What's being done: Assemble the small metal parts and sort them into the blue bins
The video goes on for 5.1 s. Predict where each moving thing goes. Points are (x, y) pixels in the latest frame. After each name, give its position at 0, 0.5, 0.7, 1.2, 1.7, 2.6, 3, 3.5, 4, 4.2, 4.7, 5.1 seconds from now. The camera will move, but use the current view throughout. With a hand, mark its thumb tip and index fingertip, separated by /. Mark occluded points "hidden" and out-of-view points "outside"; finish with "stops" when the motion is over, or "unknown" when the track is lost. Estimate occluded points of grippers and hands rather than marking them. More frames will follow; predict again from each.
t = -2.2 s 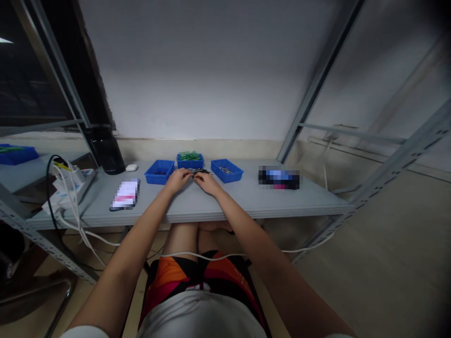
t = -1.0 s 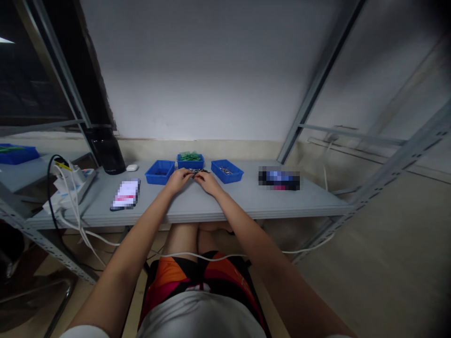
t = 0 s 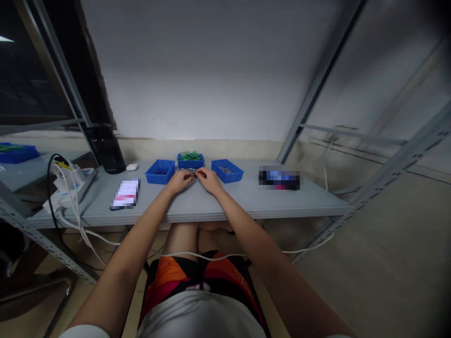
small dark metal parts: (194, 175) (194, 175) (195, 175) (195, 174) (193, 176) (194, 176) (194, 176) (194, 175) (193, 176) (191, 176) (176, 166) hidden
left hand: (193, 178)/(196, 177) (193, 175)/(194, 174) (195, 177)/(197, 176) (196, 176)/(196, 175) (192, 179)/(194, 179) (193, 177)/(196, 177) (195, 179)/(196, 178) (192, 175)/(193, 175) (193, 182)/(194, 182) (191, 179)/(193, 178) (179, 166)/(179, 165) (175, 166)/(176, 162)
right hand: (197, 174)/(195, 174) (196, 178)/(193, 178) (196, 179)/(192, 180) (195, 178)/(191, 179) (197, 175)/(195, 176) (196, 180)/(193, 181) (197, 181)/(193, 183) (196, 177)/(194, 178) (196, 178)/(194, 178) (197, 176)/(196, 176) (202, 179)/(199, 177) (206, 179)/(204, 177)

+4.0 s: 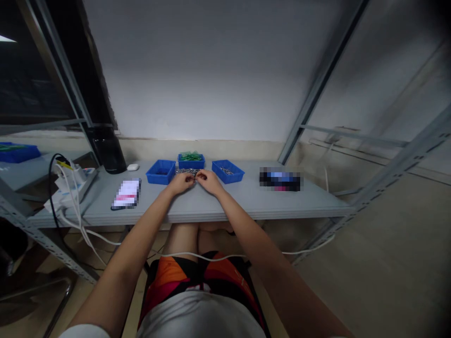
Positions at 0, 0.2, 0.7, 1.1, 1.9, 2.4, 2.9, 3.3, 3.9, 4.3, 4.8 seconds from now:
small dark metal parts: (194, 177) (192, 176) (176, 166) hidden hidden hidden hidden hidden hidden hidden hidden
left hand: (194, 182)/(195, 182) (192, 179)/(194, 179) (179, 166)/(180, 165) (176, 166)/(177, 163) (191, 178)/(194, 175) (192, 179)/(194, 179) (192, 178)/(193, 179) (193, 179)/(194, 177) (195, 179)/(195, 179) (192, 176)/(194, 175) (192, 175)/(194, 175)
right hand: (196, 178)/(195, 178) (198, 176)/(196, 177) (203, 179)/(199, 177) (207, 180)/(205, 177) (201, 177)/(198, 177) (197, 176)/(195, 177) (196, 180)/(193, 180) (195, 178)/(195, 178) stops

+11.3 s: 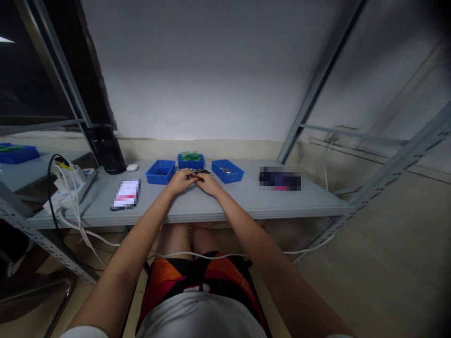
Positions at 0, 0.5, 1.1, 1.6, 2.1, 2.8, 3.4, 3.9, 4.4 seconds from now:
small dark metal parts: (195, 177) (191, 176) (179, 167) hidden hidden hidden hidden hidden hidden
left hand: (197, 179)/(198, 178) (191, 177)/(193, 177) (181, 166)/(181, 166) (167, 164)/(167, 162) (190, 181)/(192, 181) (194, 181)/(195, 181) (194, 182)/(195, 183) (193, 179)/(194, 179) (193, 180)/(194, 179)
right hand: (196, 181)/(192, 182) (198, 176)/(195, 177) (204, 178)/(202, 176) (207, 180)/(204, 178) (209, 179)/(204, 176) (198, 181)/(193, 175) stops

